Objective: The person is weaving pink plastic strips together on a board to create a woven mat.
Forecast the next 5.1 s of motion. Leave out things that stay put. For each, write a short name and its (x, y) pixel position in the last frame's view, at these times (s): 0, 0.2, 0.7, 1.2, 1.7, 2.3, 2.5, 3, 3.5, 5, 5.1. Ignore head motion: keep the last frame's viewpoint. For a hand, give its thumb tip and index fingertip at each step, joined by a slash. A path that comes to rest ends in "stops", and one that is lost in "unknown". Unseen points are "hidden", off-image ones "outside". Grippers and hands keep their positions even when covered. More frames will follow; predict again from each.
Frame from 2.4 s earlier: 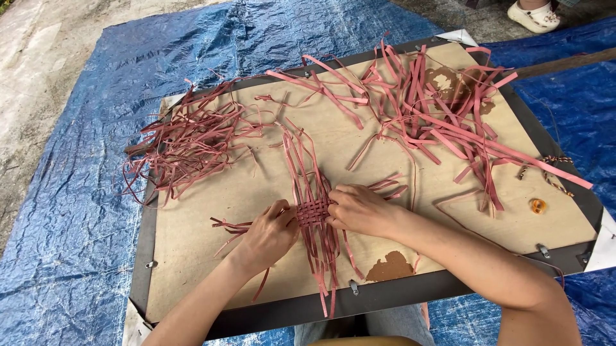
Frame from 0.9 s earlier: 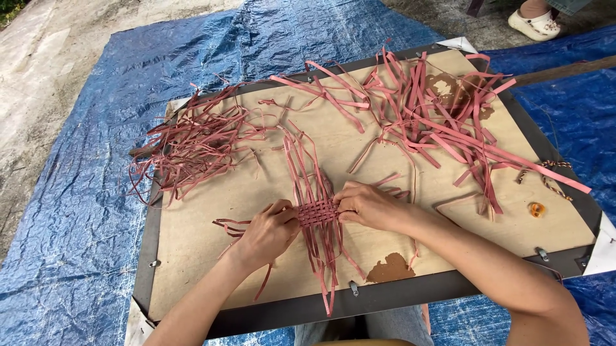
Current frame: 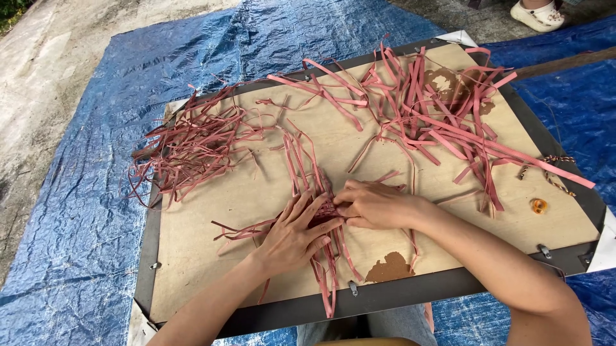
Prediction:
right hand: (352, 224)/(349, 219) (343, 213)/(342, 213) (343, 211)/(344, 212) (344, 215)/(335, 210) (339, 211)/(341, 210) (338, 208)/(340, 209) (341, 208)/(338, 206) (341, 209)/(333, 201) (338, 210)/(337, 210) (342, 209)/(339, 204) (341, 208)/(338, 202)

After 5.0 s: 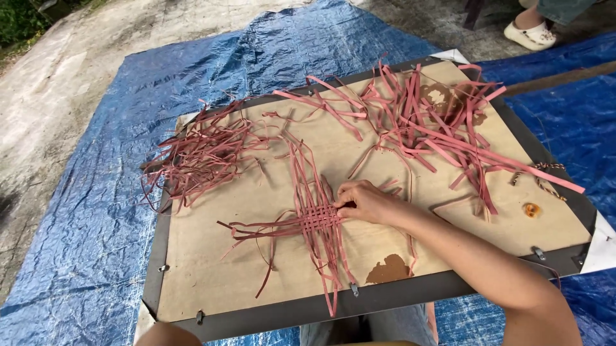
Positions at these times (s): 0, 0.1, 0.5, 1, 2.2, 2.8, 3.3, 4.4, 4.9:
right hand: (343, 215)/(341, 210) (343, 213)/(340, 208) (343, 216)/(341, 210) (343, 215)/(340, 208) (343, 214)/(332, 212) (340, 223)/(334, 218) (340, 225)/(339, 221) (342, 223)/(350, 223) (360, 189)/(355, 188)

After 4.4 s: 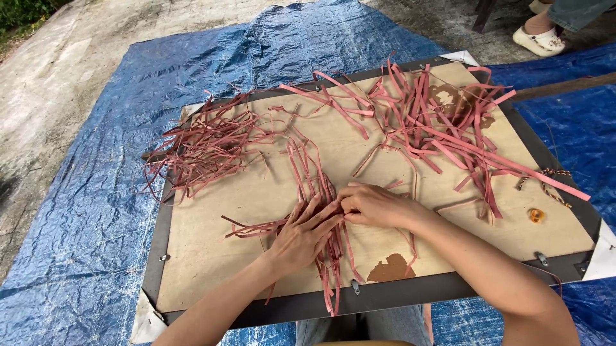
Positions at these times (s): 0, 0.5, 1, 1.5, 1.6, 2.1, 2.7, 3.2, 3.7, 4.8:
right hand: (343, 219)/(351, 220) (363, 186)/(358, 185) (384, 161)/(382, 159) (371, 179)/(372, 181) (364, 189)/(366, 192) (352, 213)/(356, 210) (357, 214)/(355, 211) (355, 217)/(358, 221) (358, 216)/(354, 216) (414, 153)/(410, 156)

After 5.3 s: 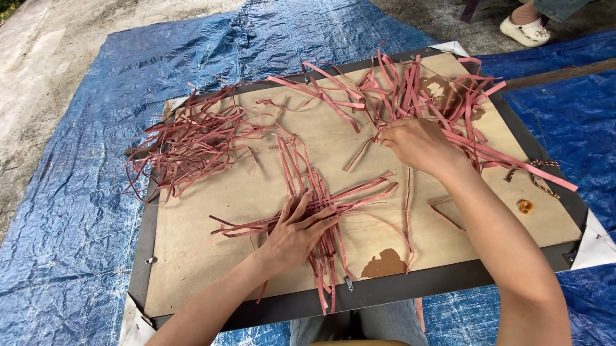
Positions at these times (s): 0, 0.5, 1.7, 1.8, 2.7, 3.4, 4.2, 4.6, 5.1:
long thin pink strip: (409, 173) (409, 173) (407, 169) (409, 169) (350, 169) (323, 188) (326, 181) (331, 191) (311, 192)
right hand: (385, 144)/(387, 146) (368, 146)/(367, 148) (404, 160)/(414, 165) (406, 159)/(415, 164) (343, 160)/(339, 162) (316, 175)/(314, 177) (324, 164)/(321, 162) (325, 179)/(322, 176) (316, 189)/(313, 189)

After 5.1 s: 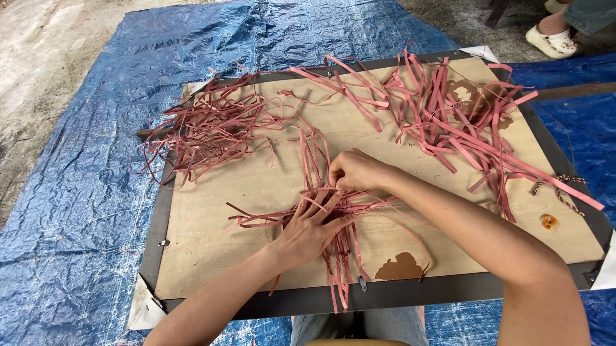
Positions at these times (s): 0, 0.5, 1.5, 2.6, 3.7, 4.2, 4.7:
long thin pink strip: (342, 189) (338, 187) (342, 176) (337, 180) (321, 183) (328, 186) (330, 186)
right hand: (337, 187)/(334, 186) (339, 185)/(333, 184) (330, 163)/(320, 158) (323, 170)/(314, 172) (325, 180)/(320, 186) (331, 185)/(322, 186) (342, 190)/(317, 171)

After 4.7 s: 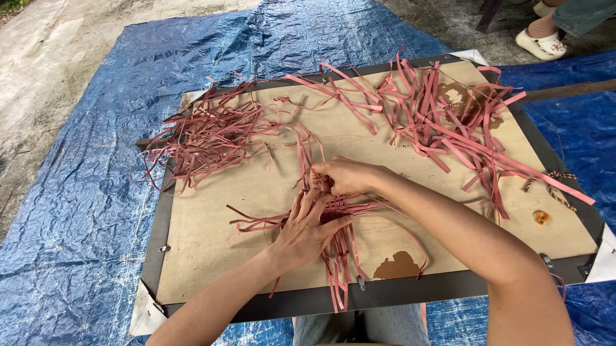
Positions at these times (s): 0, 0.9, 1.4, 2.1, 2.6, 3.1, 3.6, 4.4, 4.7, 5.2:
long thin pink strip: (325, 187) (346, 189) (338, 190) (339, 194) (339, 195) (342, 194) (335, 196) (337, 196) (336, 200) (338, 203)
left hand: (329, 228)/(352, 219) (332, 228)/(352, 217) (333, 228)/(352, 217) (336, 228)/(328, 212) (331, 239)/(325, 217) (330, 241)/(319, 218) (328, 243)/(316, 201) (328, 242)/(312, 197) (327, 245)/(310, 191) (325, 245)/(311, 183)
right hand: (338, 192)/(313, 173) (362, 184)/(356, 190) (329, 189)/(325, 194) (323, 187)/(319, 193) (321, 190)/(313, 192) (315, 192)/(315, 193) (317, 189)/(315, 189) (316, 190)/(310, 181) (313, 193)/(308, 188) (315, 195)/(311, 181)

